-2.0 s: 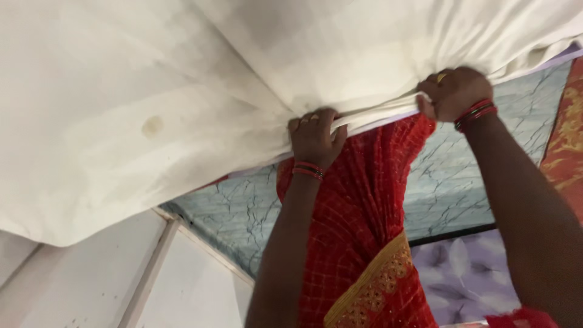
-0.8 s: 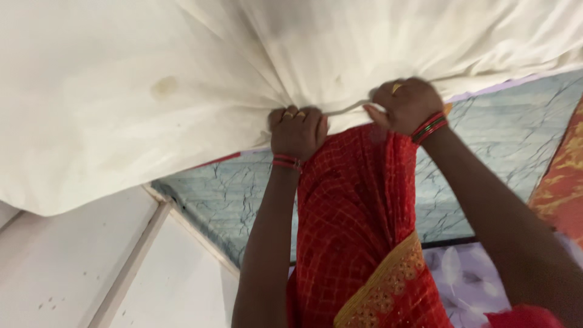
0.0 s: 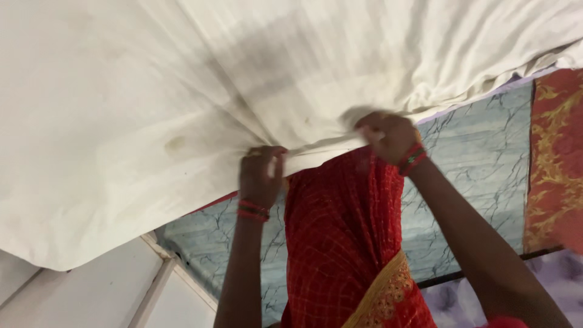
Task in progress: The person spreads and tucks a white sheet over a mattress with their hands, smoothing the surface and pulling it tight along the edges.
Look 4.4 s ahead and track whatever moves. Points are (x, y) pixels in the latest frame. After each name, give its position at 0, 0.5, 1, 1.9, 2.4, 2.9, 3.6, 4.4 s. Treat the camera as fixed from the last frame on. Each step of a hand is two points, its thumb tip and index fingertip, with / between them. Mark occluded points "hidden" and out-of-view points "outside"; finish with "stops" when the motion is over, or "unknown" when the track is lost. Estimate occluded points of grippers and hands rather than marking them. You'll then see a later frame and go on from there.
white bed sheet: (237, 87) (237, 95) (246, 100) (237, 92) (231, 95) (230, 94) (245, 85) (245, 85)
left hand: (279, 154)/(280, 152) (256, 137)/(256, 152) (248, 149)/(251, 157) (243, 159)/(240, 165) (305, 114)/(301, 75) (296, 141)/(301, 133) (328, 171)/(319, 149) (323, 168)/(316, 149)
right hand: (366, 126)/(364, 123) (405, 97)/(415, 114) (441, 86)/(439, 103) (438, 98)/(444, 101) (336, 115)/(325, 65) (365, 124)/(349, 115) (354, 139)/(364, 139) (352, 142)/(357, 138)

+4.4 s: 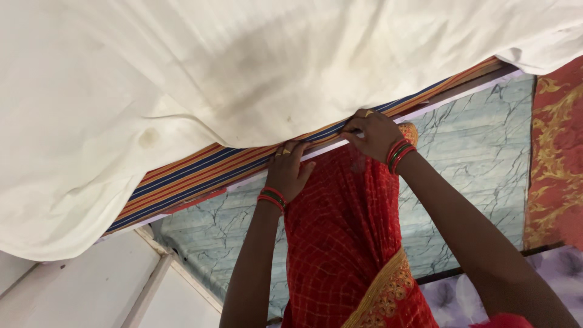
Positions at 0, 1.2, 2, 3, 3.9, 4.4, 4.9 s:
white bed sheet: (228, 73) (227, 89) (235, 92) (267, 111) (255, 118) (257, 116) (252, 120)
left hand: (313, 163)/(306, 144) (277, 121)/(273, 113) (259, 125)/(263, 112) (289, 198)/(294, 197) (263, 188)/(247, 186) (243, 176)/(242, 167) (262, 187)/(267, 185)
right hand: (343, 137)/(348, 133) (391, 75)/(379, 88) (382, 96)/(365, 102) (370, 185)/(369, 184) (421, 127)/(413, 129) (498, 114)/(488, 118) (432, 120)/(418, 114)

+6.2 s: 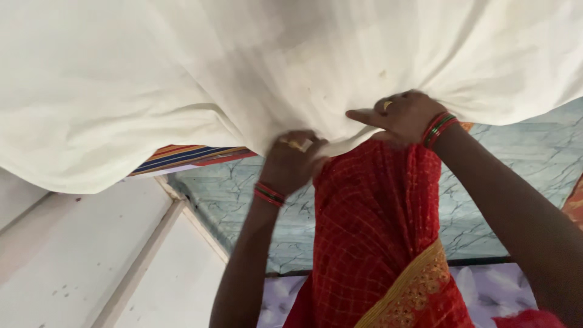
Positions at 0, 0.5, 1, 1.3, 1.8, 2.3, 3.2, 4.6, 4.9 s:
white bed sheet: (264, 71) (256, 55) (242, 47) (240, 52) (203, 85) (175, 86) (140, 102) (101, 124) (94, 133)
left hand: (327, 156)/(323, 141) (285, 151)/(278, 148) (286, 147)/(282, 138) (285, 143)/(279, 138) (285, 138)/(282, 133) (287, 142)/(285, 131) (158, 123)/(157, 121) (146, 146)/(131, 135) (127, 177)/(120, 175)
right hand: (371, 141)/(344, 109) (373, 141)/(347, 117) (371, 140)/(344, 117) (365, 141)/(344, 117) (327, 162)/(321, 123) (275, 155)/(283, 119) (298, 127)/(319, 122) (206, 156)/(208, 144) (235, 151)/(226, 151)

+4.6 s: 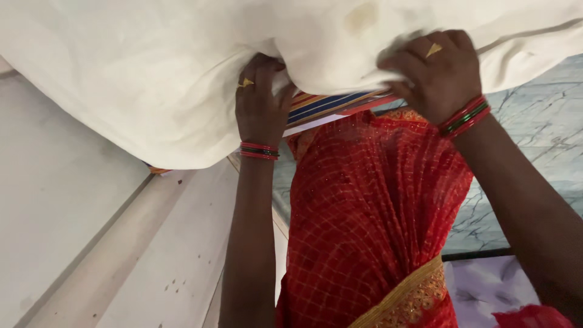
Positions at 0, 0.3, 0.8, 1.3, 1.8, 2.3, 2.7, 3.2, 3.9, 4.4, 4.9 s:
white bed sheet: (246, 47) (238, 59) (260, 62) (265, 68) (258, 33) outside (276, 19) (257, 56) (248, 74) (242, 84) (221, 89)
left hand: (292, 80)/(276, 64) (266, 125)/(262, 121) (255, 145)/(258, 139) (309, 115)/(301, 105) (306, 116)/(302, 111) (324, 108)/(323, 106) (206, 118)/(210, 114) (193, 150)/(188, 150) (188, 160)/(189, 148) (164, 169)/(159, 160) (107, 167)/(117, 151)
right hand: (383, 81)/(391, 60) (438, 63)/(429, 63) (375, 99)/(375, 89) (364, 112)/(362, 89) (316, 127)/(306, 83) (338, 127)/(323, 93) (362, 133)/(343, 99) (336, 126)/(319, 95) (300, 133)/(298, 91) (271, 137)/(259, 129) (220, 145)/(193, 129)

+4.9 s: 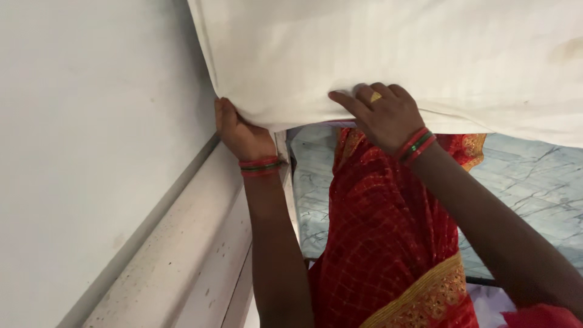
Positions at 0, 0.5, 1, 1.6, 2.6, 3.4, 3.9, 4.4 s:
white bed sheet: (392, 62) (391, 61) (383, 61) (427, 45) outside outside outside outside
left hand: (222, 99)/(231, 85) (216, 110)/(207, 103) (290, 88)/(258, 64) (239, 85)/(219, 84) (325, 101)/(327, 111) (441, 108)/(437, 109) (443, 105)/(437, 109) (438, 105)/(433, 109)
right hand: (352, 116)/(337, 91) (353, 131)/(321, 116) (352, 137)/(323, 125) (346, 136)/(320, 126) (454, 137)/(453, 121) (520, 132)/(528, 113) (555, 145)/(569, 142) outside

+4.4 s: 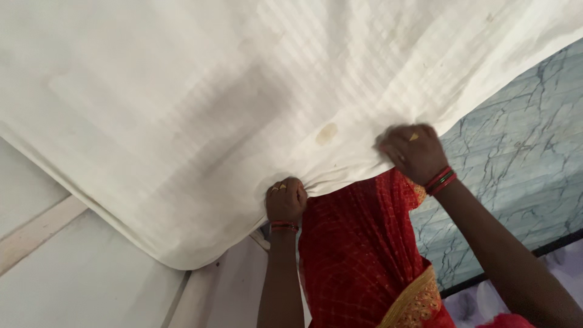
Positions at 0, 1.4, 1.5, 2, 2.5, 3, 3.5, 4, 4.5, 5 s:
white bed sheet: (255, 105) (261, 54) (264, 36) outside outside outside (279, 13) (280, 22) (281, 21) (284, 47)
left hand: (298, 184)/(297, 188) (327, 145)/(323, 146) (333, 144)/(330, 142) (345, 127)/(348, 97) (343, 132)/(346, 101) (342, 132)/(345, 102) (339, 132)/(343, 104) (339, 135)/(342, 109) (338, 136)/(341, 110) (339, 137)/(341, 115)
right hand: (384, 151)/(384, 144) (368, 132)/(375, 134) (368, 131)/(377, 134) (366, 130)/(379, 130) (397, 78)/(405, 59) (422, 76)/(414, 68) (419, 88)/(420, 79) (419, 94)/(412, 83) (415, 100)/(415, 90) (415, 97)/(413, 88)

